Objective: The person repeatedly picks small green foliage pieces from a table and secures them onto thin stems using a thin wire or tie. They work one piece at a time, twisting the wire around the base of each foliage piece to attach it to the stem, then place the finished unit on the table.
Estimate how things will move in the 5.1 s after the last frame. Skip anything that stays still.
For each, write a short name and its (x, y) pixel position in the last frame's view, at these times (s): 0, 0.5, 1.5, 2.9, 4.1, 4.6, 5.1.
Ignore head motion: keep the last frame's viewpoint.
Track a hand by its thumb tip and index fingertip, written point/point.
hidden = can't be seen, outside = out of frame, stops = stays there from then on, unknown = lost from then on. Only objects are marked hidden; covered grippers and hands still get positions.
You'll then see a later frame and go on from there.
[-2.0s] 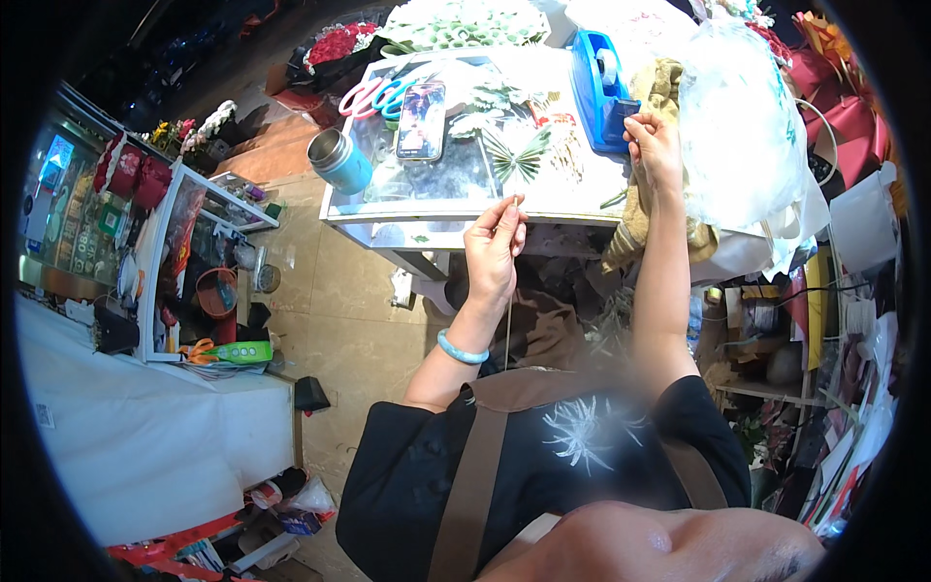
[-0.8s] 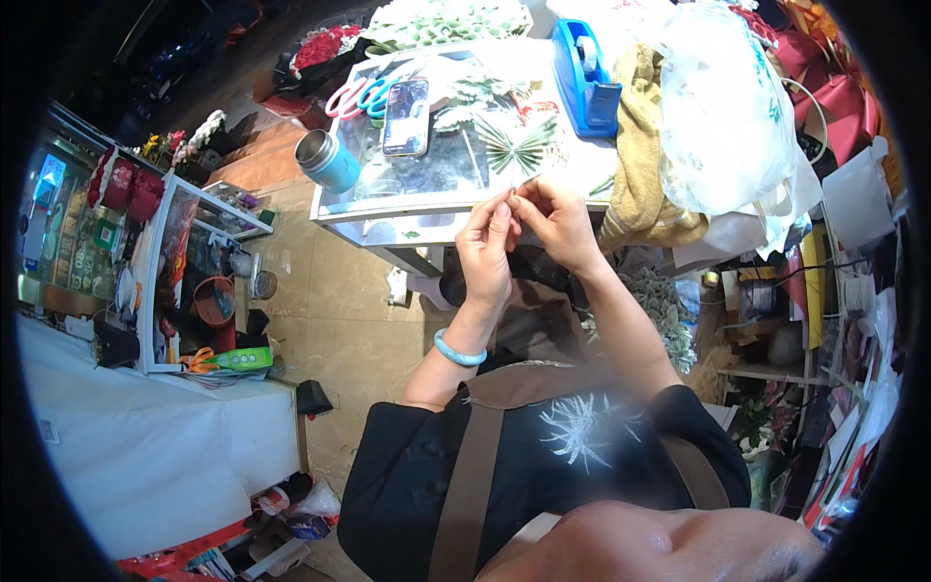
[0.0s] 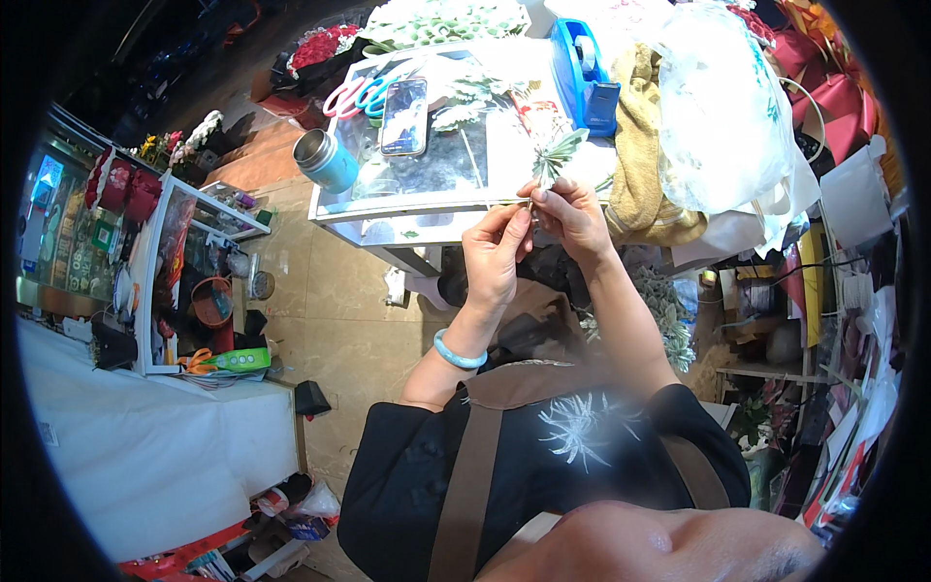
green pleated paper butterfly on a thin stick: (551, 157) (550, 149) (553, 156) (590, 171) (545, 142) (532, 143) (549, 144)
left hand: (524, 215)/(530, 209) (524, 212)/(528, 204) (518, 209)/(520, 205) (537, 221)/(548, 219) (532, 217)/(537, 215) (517, 219)/(532, 231) (520, 215)/(531, 217)
right hand: (536, 193)/(523, 198) (538, 185)/(525, 190) (538, 209)/(531, 192) (551, 217)/(550, 210) (542, 211)/(540, 204) (533, 215)/(529, 209) (533, 207)/(531, 204)

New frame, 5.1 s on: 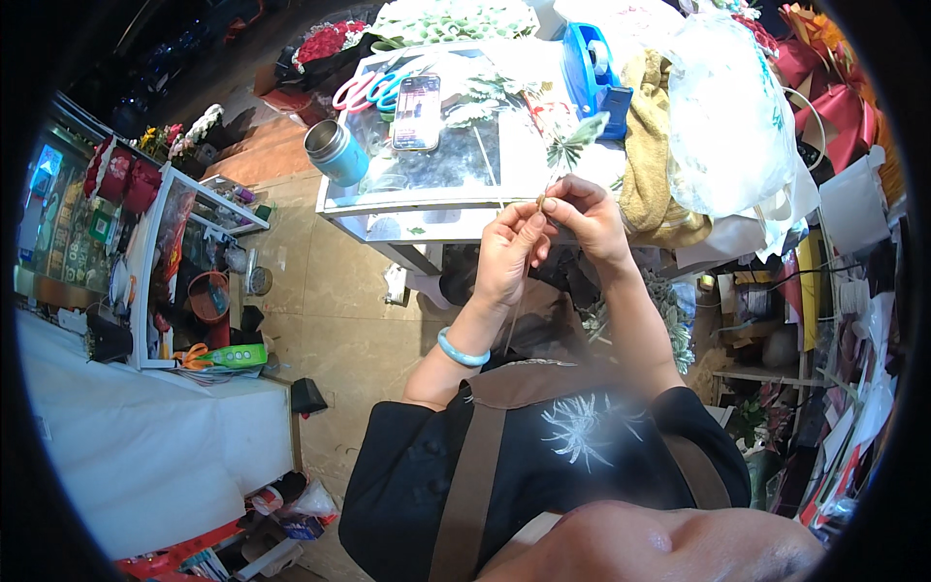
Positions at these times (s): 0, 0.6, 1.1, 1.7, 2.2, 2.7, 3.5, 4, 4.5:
green pleated paper butterfly on a thin stick: (564, 144) (568, 151) (574, 144) (552, 155) (564, 153) (542, 173) (542, 166) (538, 164) (528, 154)
left hand: (534, 213)/(544, 215) (540, 212)/(548, 216) (545, 217)/(551, 218) (531, 233)/(532, 225) (527, 232)/(535, 230) (520, 222)/(535, 228) (520, 220)/(535, 220) (520, 223)/(524, 222) (530, 223)/(526, 218)
right hand: (548, 205)/(545, 202) (553, 207)/(551, 206) (555, 209)/(553, 206) (545, 222)/(544, 222) (549, 218)/(550, 213) (538, 230)/(542, 225) (536, 223)/(533, 223) (532, 224)/(531, 221) (533, 218)/(531, 215)

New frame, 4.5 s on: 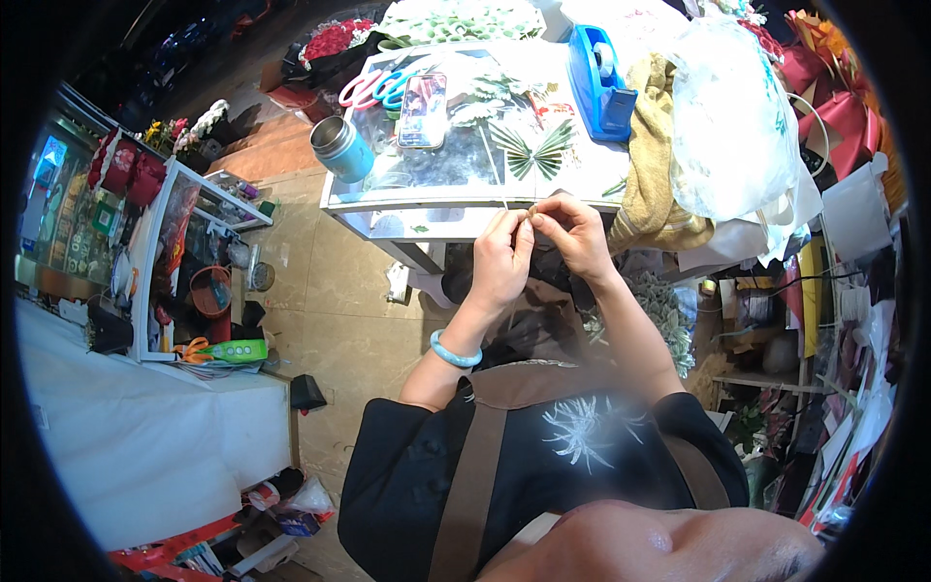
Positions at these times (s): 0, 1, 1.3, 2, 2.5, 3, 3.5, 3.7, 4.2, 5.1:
green pleated paper butterfly on a thin stick: (532, 154) (587, 172) (586, 167) (580, 171) (562, 149) (574, 151) (583, 145) (557, 137) (564, 133) (565, 135)
left hand: (533, 222)/(529, 217) (537, 228)/(546, 231) (538, 226)/(541, 225) (541, 224)/(552, 231) (544, 224)/(551, 230) (544, 220)/(550, 219) (539, 216)/(550, 233) stops
right hand: (536, 217)/(534, 214) (550, 225)/(548, 220) (547, 221)/(549, 215) (551, 221)/(547, 215) (553, 217)/(549, 217) stops

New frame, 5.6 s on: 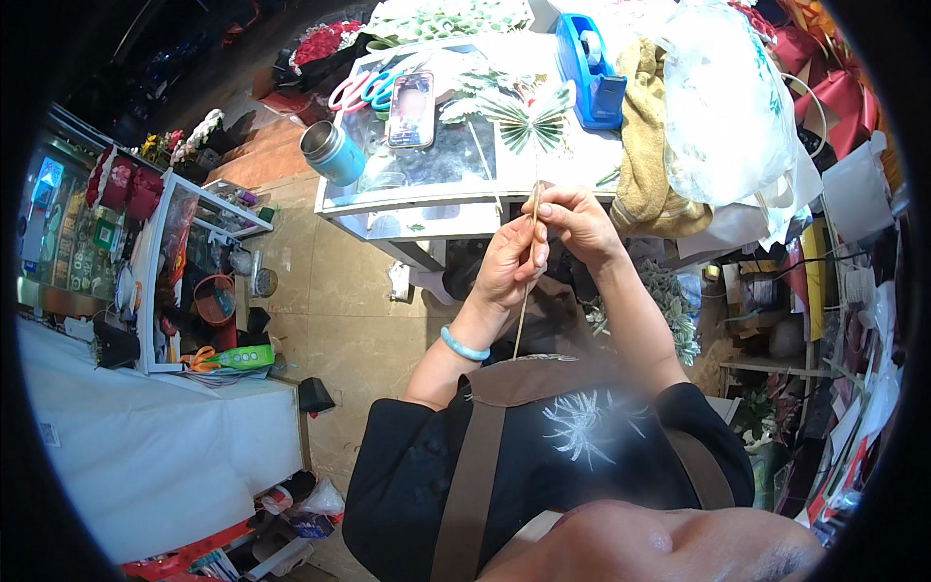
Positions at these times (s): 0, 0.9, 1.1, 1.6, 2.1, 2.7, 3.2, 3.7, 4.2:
green pleated paper butterfly on a thin stick: (529, 122) (535, 134) (525, 135) (534, 138) (545, 138) (529, 141) (516, 148) (522, 167) (521, 174)
left hand: (522, 220)/(538, 237) (524, 211)/(531, 207) (525, 202)/(533, 202) (523, 201)/(528, 204) (535, 205)/(543, 208) (522, 203)/(537, 204) (501, 157)/(514, 162) (520, 177)/(542, 192) (530, 182)/(546, 195)
right hand: (540, 211)/(529, 212) (543, 174)/(532, 171) (535, 178)/(523, 181) (534, 174)/(523, 174) (543, 162)/(534, 166) (552, 149)/(547, 143) (540, 156)/(538, 155) (542, 176)/(540, 174) (542, 179)/(540, 176)

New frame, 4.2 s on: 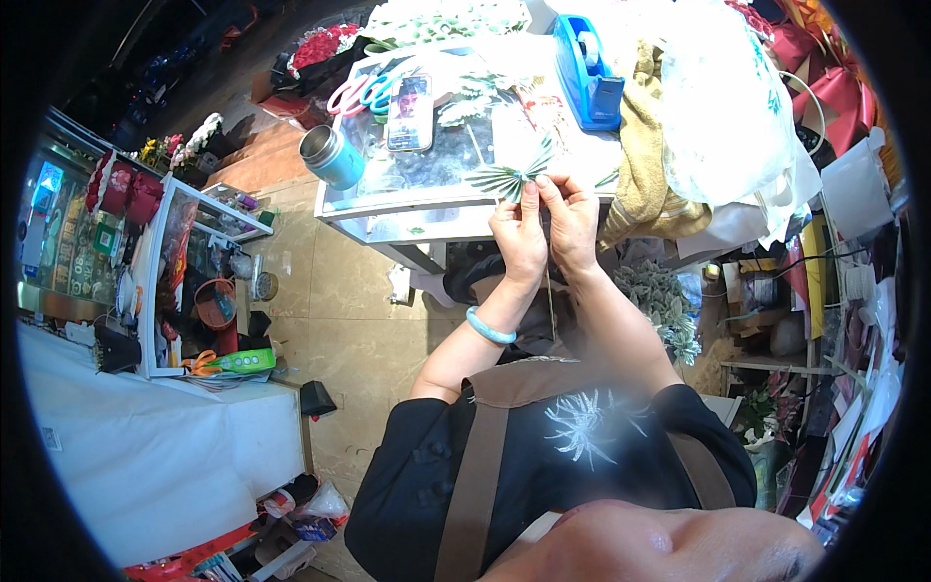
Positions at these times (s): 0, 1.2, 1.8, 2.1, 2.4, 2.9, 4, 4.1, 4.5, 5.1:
green pleated paper butterfly on a thin stick: (519, 176) (507, 138) (506, 133) (499, 137) (495, 131) (671, 188) (781, 344) (791, 347) (737, 345) (711, 342)
left hand: (528, 185)/(545, 197) (521, 194)/(528, 186) (522, 203)/(530, 191) (519, 208)/(525, 204) (519, 204)/(525, 201) (589, 267)/(596, 263) (561, 282)/(566, 281) stops
right hand: (541, 181)/(539, 178) (528, 225)/(517, 220) (528, 222)/(517, 227) (526, 227)/(520, 245) (541, 219)/(531, 222) (637, 225)/(631, 223) (742, 346)/(742, 347) (756, 348)/(756, 349) (707, 346)/(708, 346) (595, 384)/(594, 386)

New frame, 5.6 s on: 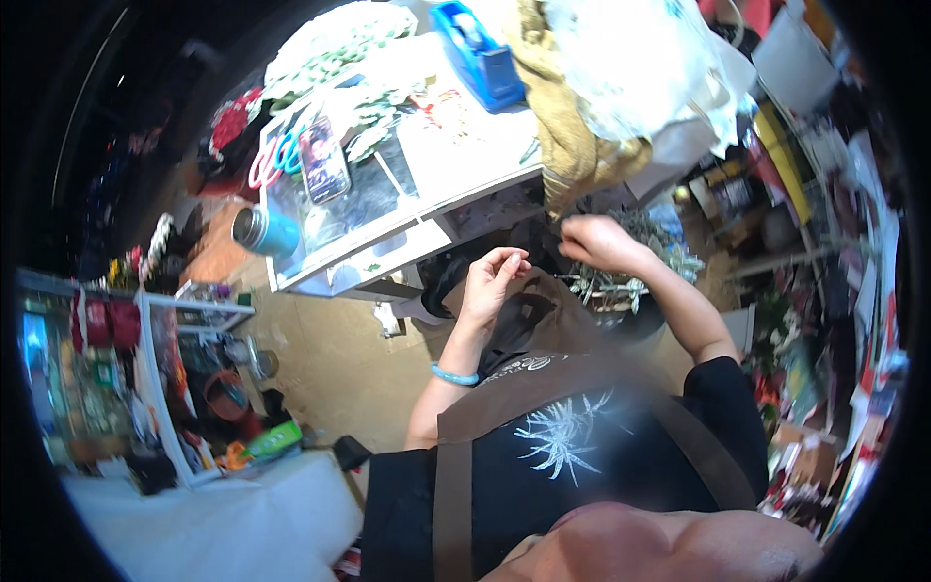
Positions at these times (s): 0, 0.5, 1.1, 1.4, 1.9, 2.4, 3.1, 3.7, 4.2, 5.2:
green pleated paper butterfly with wire: (387, 102) (387, 102) (384, 100) (384, 120) (379, 119) (385, 118) (403, 167) (395, 202) (389, 200) (424, 201)
left hand: (519, 256)/(527, 254) (513, 250)/(521, 247) (502, 228)/(512, 226) (433, 193)/(444, 185) (464, 204)/(475, 198) (469, 208)/(481, 202) (424, 205)/(431, 190) (409, 210)/(420, 206) (394, 213)/(406, 213) (421, 216)/(442, 222)
right hand: (566, 252)/(576, 243) (424, 99)/(432, 93) (439, 82)/(441, 85) (435, 135)/(439, 121) (406, 131)/(413, 123) (416, 132)/(416, 123) (448, 177)/(443, 163) (445, 232)/(440, 228) (468, 216)/(463, 215) (445, 209)/(448, 216)

